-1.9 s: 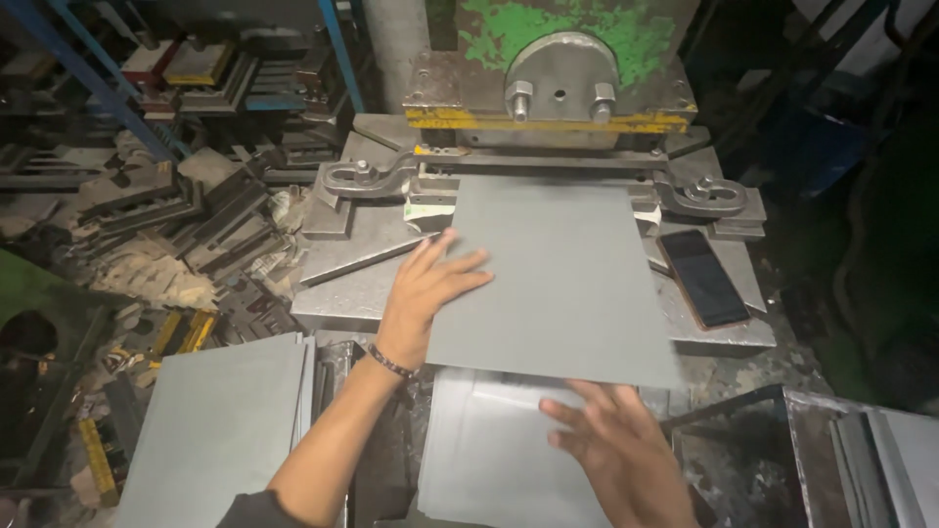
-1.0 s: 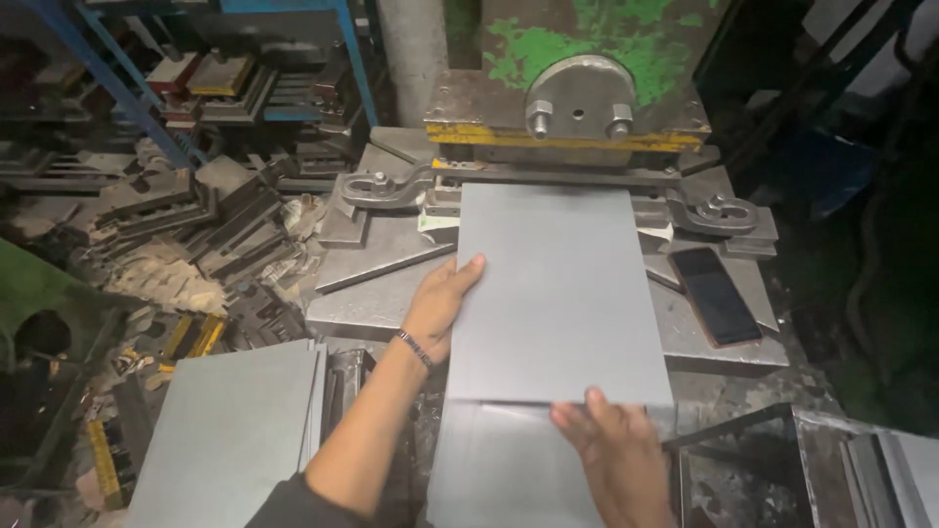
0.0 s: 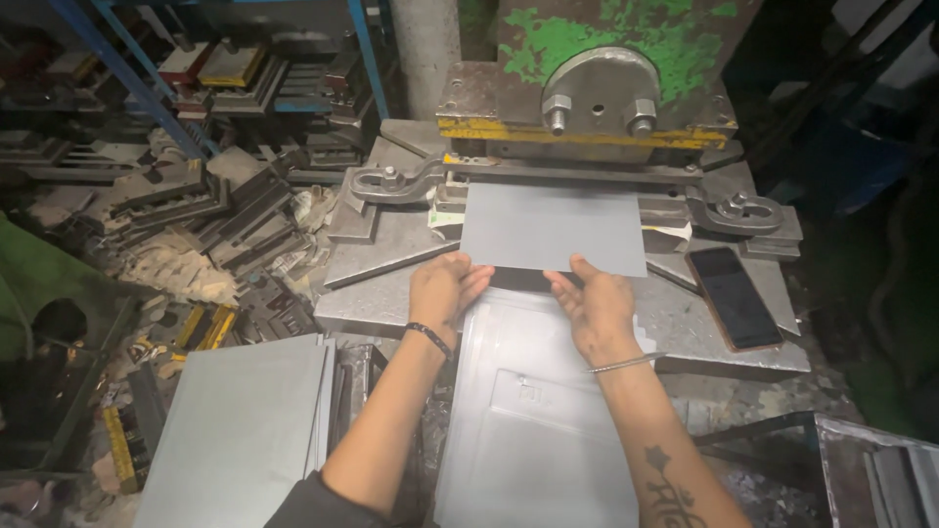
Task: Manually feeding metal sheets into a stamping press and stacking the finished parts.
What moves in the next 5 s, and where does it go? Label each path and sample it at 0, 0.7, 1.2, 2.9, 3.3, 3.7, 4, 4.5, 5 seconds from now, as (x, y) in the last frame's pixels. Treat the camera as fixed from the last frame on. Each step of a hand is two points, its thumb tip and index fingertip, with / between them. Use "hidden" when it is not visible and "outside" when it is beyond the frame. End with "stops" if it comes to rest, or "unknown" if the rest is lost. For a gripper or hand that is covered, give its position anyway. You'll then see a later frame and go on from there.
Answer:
gray metal sheet: (555, 226) (558, 229) (570, 339) (555, 432) stops
gray metal sheet: (238, 433) (238, 433) (238, 433) (472, 361) (571, 258) (564, 232) (558, 230) (558, 232) (560, 246)
left hand: (464, 264)/(469, 259) (465, 263)/(473, 259) (285, 346)/(268, 342) (356, 391)/(378, 388) (479, 277)/(499, 283) (485, 264)/(495, 268) (476, 266)/(484, 266) (476, 264)/(486, 265) (431, 262)/(445, 267)
right hand: (576, 259)/(575, 262) (580, 258)/(577, 265) (592, 427)/(568, 443) outside/(546, 491) (610, 321)/(601, 327) (596, 268)/(587, 271) (584, 266)/(578, 271) (584, 265)/(578, 272) (571, 293)/(558, 297)

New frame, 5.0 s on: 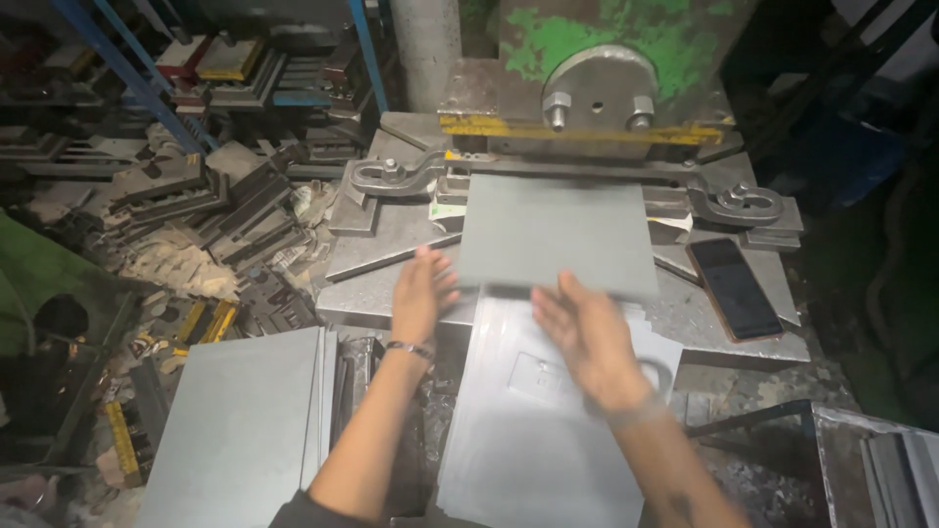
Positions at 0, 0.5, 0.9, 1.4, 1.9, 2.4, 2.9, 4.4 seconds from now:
black smartphone: (735, 289) (735, 289) (735, 289) (735, 289) (730, 290) (714, 273) stops
stack of stamped metal sheets: (552, 415) (557, 417) (523, 402) stops
gray metal sheet: (558, 235) (558, 426) (525, 408) stops
gray metal sheet: (235, 428) (235, 428) (235, 428) (235, 428) (235, 428) (243, 431) (235, 481) (556, 216)
left hand: (429, 251)/(443, 256) (502, 373)/(489, 367) (464, 361)/(468, 373) (465, 365)/(469, 374) (437, 356)/(426, 354) (208, 426)/(158, 438) (248, 464)/(232, 450) (479, 242)/(487, 249)
right hand: (568, 282)/(556, 286) (639, 411)/(647, 406) (581, 359)/(594, 376) (612, 361)/(647, 351) (716, 336)/(788, 329) (695, 318)/(778, 318) (628, 420)/(629, 405) (587, 254)/(580, 265)

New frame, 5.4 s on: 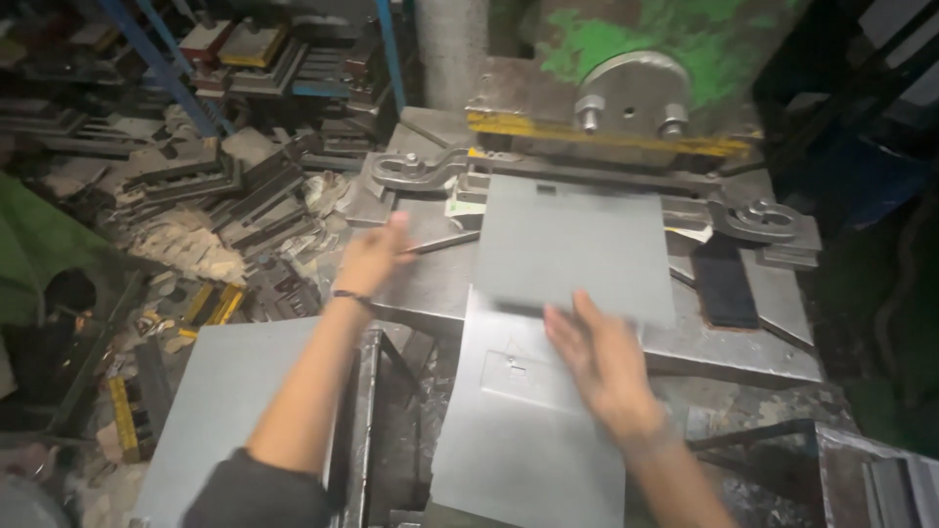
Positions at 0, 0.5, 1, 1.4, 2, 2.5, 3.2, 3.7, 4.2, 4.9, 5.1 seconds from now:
gray metal sheet: (574, 249) (542, 412) (542, 412) (542, 412) (542, 412) (542, 412) (542, 412) hidden hidden hidden hidden
gray metal sheet: (217, 411) (320, 374) (453, 328) (592, 279) (589, 222) (584, 220) (569, 238) (542, 364) (553, 413) stops
gray metal sheet: hidden (259, 386) (259, 386) (259, 386) (259, 386) (259, 386) (259, 386) (249, 440) (221, 437) (598, 276) (620, 269)
right hand: (583, 302)/(571, 306) (599, 485)/(576, 505) (554, 487)/(535, 485) (612, 381)/(607, 373) (599, 262)/(595, 261) (593, 259)/(587, 261) (577, 295)/(567, 292) (576, 435)/(572, 425) (538, 470)/(536, 436) (643, 371)/(638, 371) (659, 366)/(649, 364)

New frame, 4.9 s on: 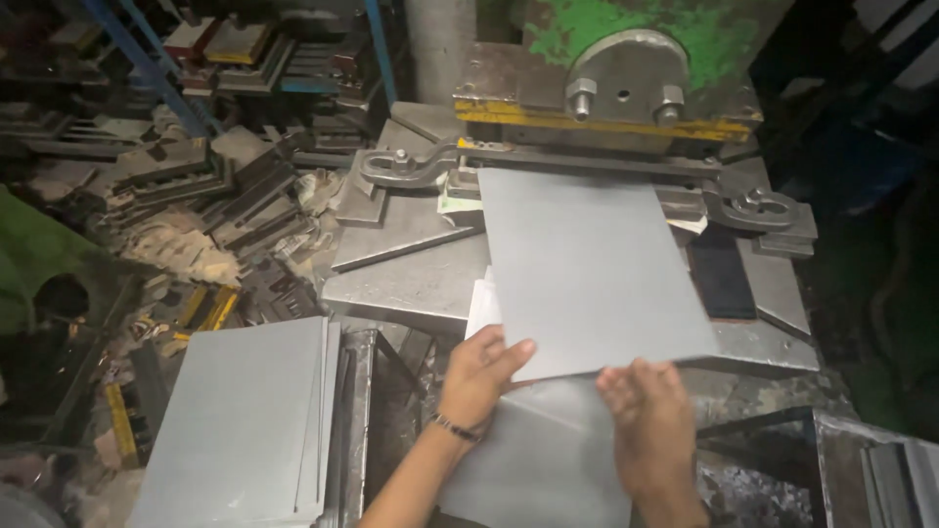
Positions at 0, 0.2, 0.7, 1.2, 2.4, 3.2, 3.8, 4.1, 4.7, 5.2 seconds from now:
stack of stamped metal sheets: (540, 444) (540, 444) (540, 444) (540, 444) (540, 444) (552, 395) (536, 384) (536, 400) stops
gray metal sheet: (587, 271) (606, 265) (589, 217) (576, 212) (577, 212) (551, 404) (536, 390) (536, 408) stops
gray metal sheet: (232, 422) (232, 422) (232, 422) (232, 422) (232, 422) (232, 422) (232, 422) (232, 422) (232, 422) (258, 483)
left hand: (528, 345)/(529, 333) (537, 328)/(539, 317) (505, 254)/(509, 253) (492, 244)/(500, 243) (368, 327)/(262, 230) (498, 365)/(454, 340) (487, 354)/(475, 361) (482, 370)/(463, 363) (321, 315)/(319, 319) outside
right hand: (638, 366)/(634, 366) (654, 360)/(645, 358) (604, 249)/(597, 246) (588, 239)/(591, 241) (573, 236)/(563, 243) (614, 396)/(624, 391) (585, 349)/(600, 365) (604, 390)/(609, 385) (671, 398)/(670, 388) (667, 373)/(658, 364)

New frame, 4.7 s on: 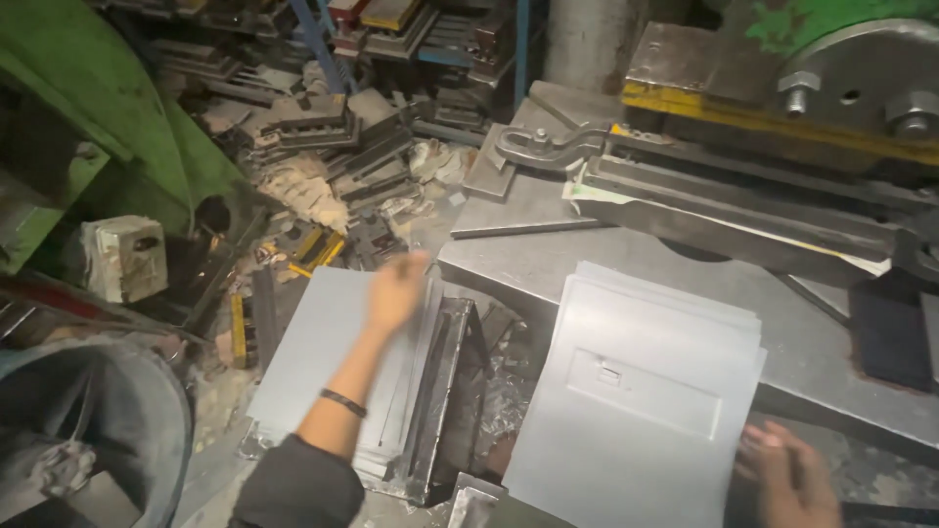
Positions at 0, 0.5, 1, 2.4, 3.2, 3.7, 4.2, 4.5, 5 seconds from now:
gray metal sheet: (330, 359) (336, 401) (490, 299) (715, 222) (713, 225) (624, 421) stops
gray metal sheet: hidden (365, 320) (365, 320) (365, 320) (365, 320) (318, 389) (466, 353) (629, 313) (791, 234)
left hand: (423, 265)/(418, 269) (289, 435)/(236, 459) (378, 351)/(390, 345) (601, 237)/(613, 238) (577, 227)/(577, 236) (332, 412)/(289, 398) unknown
right hand: (769, 443)/(768, 433) (786, 417)/(773, 403) (620, 470)/(614, 455) (743, 264)/(729, 272) (710, 262)/(694, 270) (660, 492)/(637, 503) (628, 481)/(604, 491) (608, 486)/(612, 437) (760, 287)/(751, 288)

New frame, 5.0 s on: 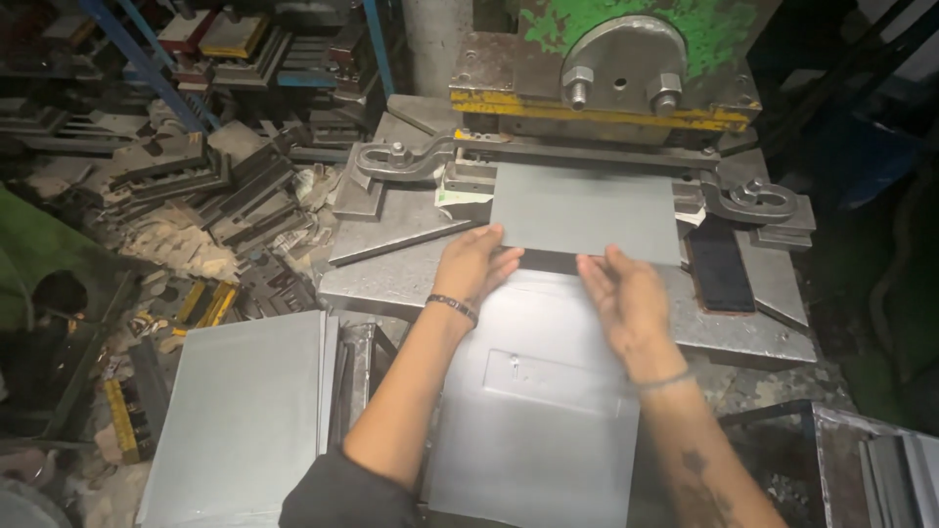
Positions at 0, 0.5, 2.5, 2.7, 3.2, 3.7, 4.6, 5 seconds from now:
gray metal sheet: (584, 213) (564, 208) (541, 403) stops
gray metal sheet: (235, 417) (235, 417) (229, 429) (370, 343) (583, 234) (564, 205) stops
left hand: (497, 229)/(504, 234) (473, 235)/(475, 227) (208, 461)/(219, 451) (290, 375)/(301, 370) (491, 231)/(508, 237) (472, 232)/(480, 230) (473, 230)/(482, 231) (460, 230)/(466, 247)
right hand: (615, 254)/(611, 257) (590, 243)/(584, 248) (535, 478)/(524, 498) (518, 489)/(510, 479) (609, 299)/(602, 305) (587, 240)/(580, 243) (586, 237)/(580, 249) (567, 246)/(561, 257)

